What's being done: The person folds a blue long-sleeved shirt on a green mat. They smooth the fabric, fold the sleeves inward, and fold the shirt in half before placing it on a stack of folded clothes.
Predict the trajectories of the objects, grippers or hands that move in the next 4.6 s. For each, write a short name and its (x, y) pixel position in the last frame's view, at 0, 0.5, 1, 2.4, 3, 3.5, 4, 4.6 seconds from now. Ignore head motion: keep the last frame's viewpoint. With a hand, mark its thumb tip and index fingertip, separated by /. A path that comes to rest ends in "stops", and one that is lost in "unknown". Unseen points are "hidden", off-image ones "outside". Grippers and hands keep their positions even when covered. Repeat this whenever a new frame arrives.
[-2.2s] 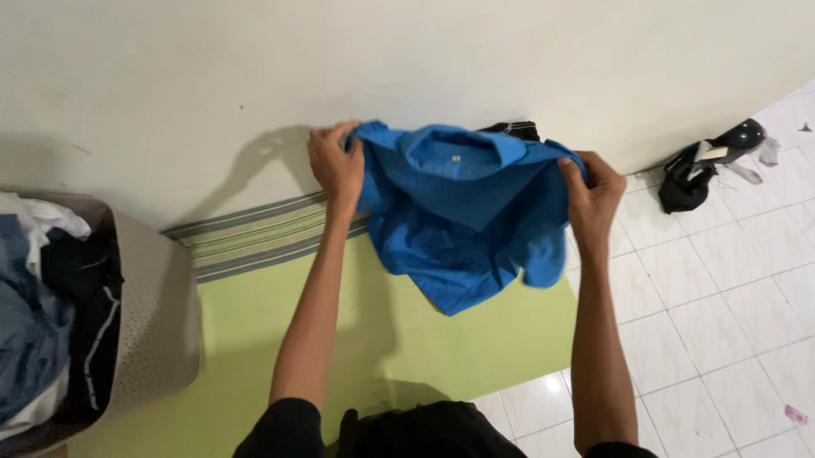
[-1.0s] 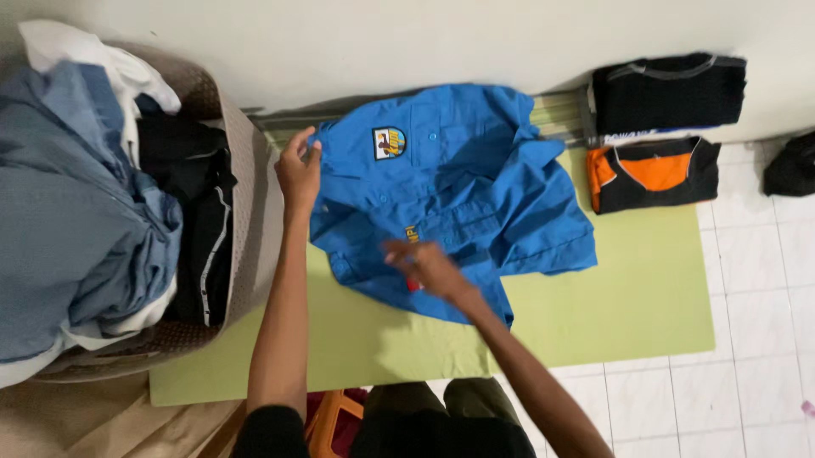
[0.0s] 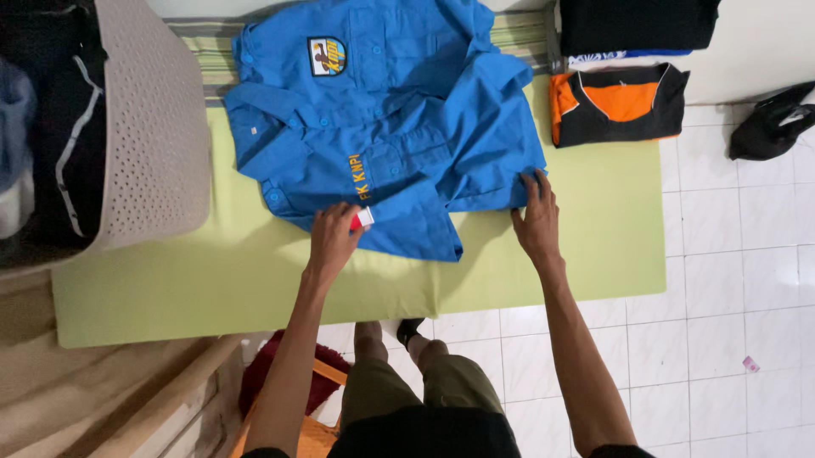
blue collared shirt: (388, 127) (400, 109) (391, 110) (410, 145) stops
left hand: (370, 228)/(362, 212) (294, 169)/(263, 159) (328, 218)/(293, 201) (292, 162)/(281, 165) (306, 173)/(278, 155) (390, 198)/(388, 178) (388, 182)/(380, 178) (286, 201)/(255, 195)
right hand: (517, 213)/(526, 177) (578, 144)/(573, 146) (533, 178)/(547, 158) (513, 211)/(538, 190) (520, 233)/(525, 215) (533, 215)/(535, 208) (528, 223)/(521, 214) (563, 180)/(571, 167)

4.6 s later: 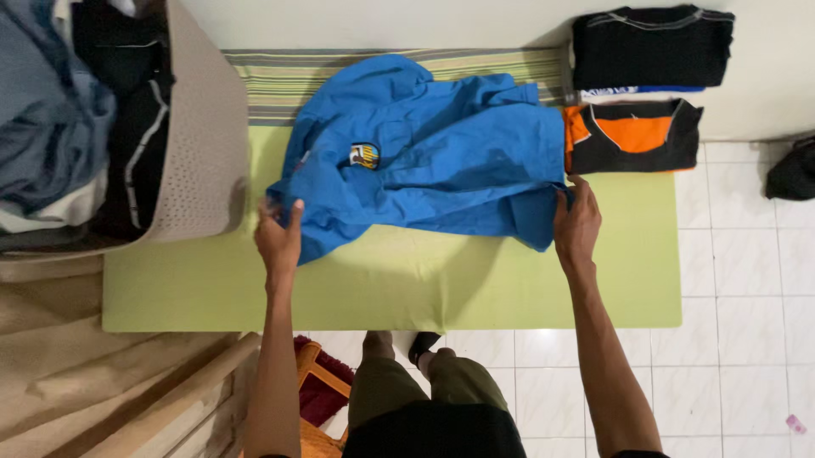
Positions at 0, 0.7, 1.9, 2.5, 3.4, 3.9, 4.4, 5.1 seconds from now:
blue collared shirt: (420, 159) (420, 161) (431, 83) (429, 47) (412, 83) (420, 93) (417, 91) (430, 98)
left hand: (301, 204)/(275, 198) (279, 154)/(276, 151) (198, 19)/(188, 0) outside (289, 129)/(262, 117) (292, 154)/(278, 148) (245, 120)/(244, 115) (324, 142)/(302, 127)
right hand: (562, 192)/(569, 179) (602, 134)/(607, 125) (717, 33)/(719, 27) outside (530, 106)/(566, 95) (553, 134)/(560, 135) (597, 100)/(599, 100) (543, 161)/(564, 156)

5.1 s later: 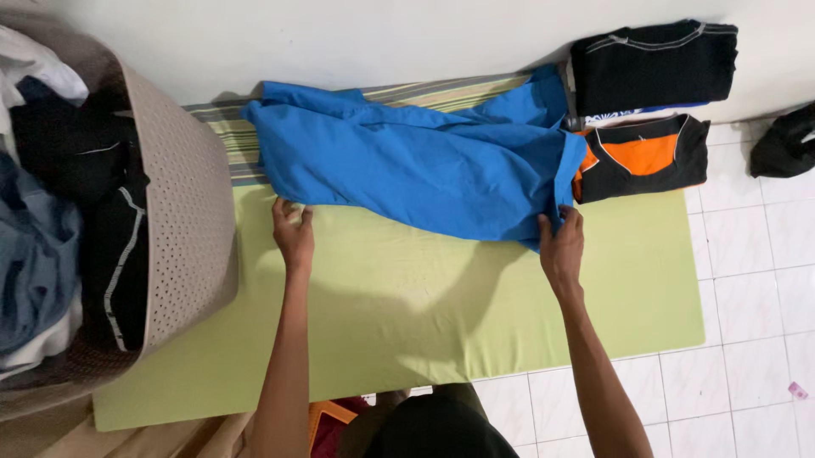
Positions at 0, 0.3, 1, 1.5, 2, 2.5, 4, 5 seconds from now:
blue collared shirt: (420, 159) (417, 167) (421, 195) (411, 224) (408, 246) (407, 244) (430, 267) (423, 260)
left hand: (310, 209)/(285, 195) (303, 194)/(293, 189) (252, 216)/(251, 227) (244, 294)/(242, 303) (288, 356)/(282, 348) (289, 352)/(260, 342) (257, 346)/(243, 338) (292, 373)/(276, 369)
right hand: (543, 218)/(562, 210) (554, 215)/(568, 209) (593, 221)/(592, 221) (600, 272)/(599, 272) (552, 326)/(556, 313) (543, 310)/(555, 285) (622, 312)/(608, 309) (589, 321)/(586, 316)

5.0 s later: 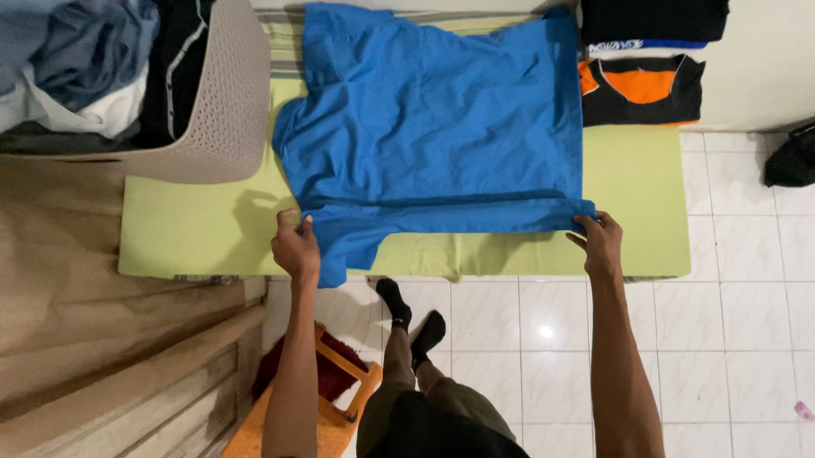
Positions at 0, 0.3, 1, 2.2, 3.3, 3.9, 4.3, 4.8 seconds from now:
blue collared shirt: (433, 134) (436, 131) (434, 138) (424, 142) (431, 120) (437, 104) (438, 109) (431, 120)
left hand: (309, 219)/(296, 214) (391, 240)/(385, 225) (390, 245)/(388, 240) (465, 163)/(461, 152) (423, 26)/(414, 29) (408, 3)/(397, 4) (407, 16)/(401, 1) (432, 56)/(427, 29)
right hand: (582, 218)/(580, 217) (575, 220)/(592, 203) (580, 221)/(590, 215) (570, 206)/(578, 206) (526, 35)/(525, 12) outside (536, 10)/outside (517, 66)/(535, 42)

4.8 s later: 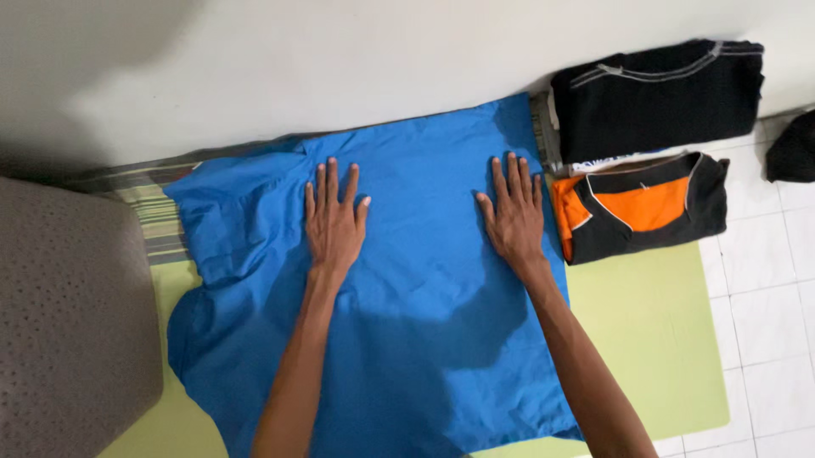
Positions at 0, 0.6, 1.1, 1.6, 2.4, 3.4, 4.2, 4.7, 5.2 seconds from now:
left hand: (367, 201)/(353, 168) (408, 175)/(403, 142) (451, 161)/(459, 119) (469, 114)/(473, 98) (389, 271)/(379, 245) (273, 301)/(256, 281) (411, 313)/(410, 286) (540, 319)/(541, 293) (529, 306)/(527, 294)
right hand: (481, 197)/(499, 162) (488, 144)/(522, 104) (470, 162)/(471, 137) (515, 186)/(525, 174) (542, 258)/(555, 254) (536, 249)/(553, 245) (547, 298)/(547, 293) (551, 313)/(544, 294) (563, 289)/(563, 288)

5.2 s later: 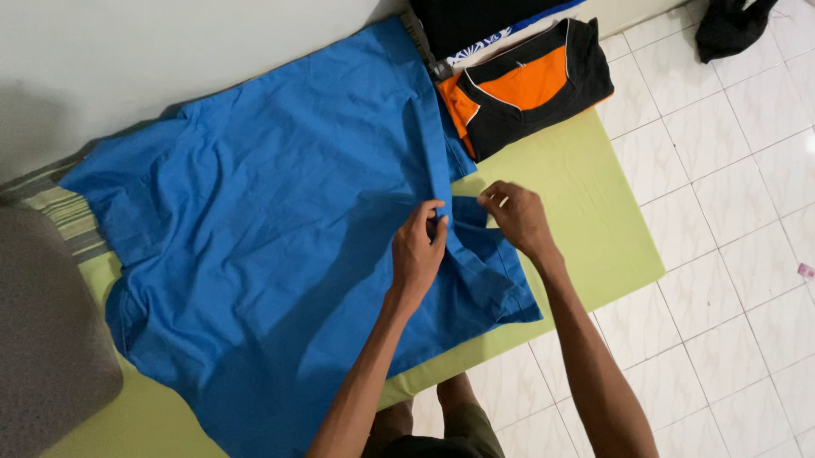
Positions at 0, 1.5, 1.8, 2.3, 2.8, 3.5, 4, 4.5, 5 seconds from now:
blue collared shirt: (306, 239) (311, 236) (312, 228) (298, 233) (324, 232) (288, 238) (272, 257) (270, 280) (252, 307)
left hand: (445, 218)/(441, 206) (311, 269)/(303, 252) (285, 286)/(263, 262) (187, 354)/(152, 353) (189, 342)/(197, 345) (215, 376)/(235, 377) (230, 431)/(246, 402) (255, 448)/(247, 415) outside/(223, 433)
right hand: (481, 199)/(484, 200) (489, 224)/(505, 216) (489, 225)/(504, 222) (474, 236)/(491, 221) (316, 320)/(314, 295) (313, 446)/(272, 404) (313, 381)/(326, 383) (309, 421)/(310, 377) (313, 434)/(323, 407)

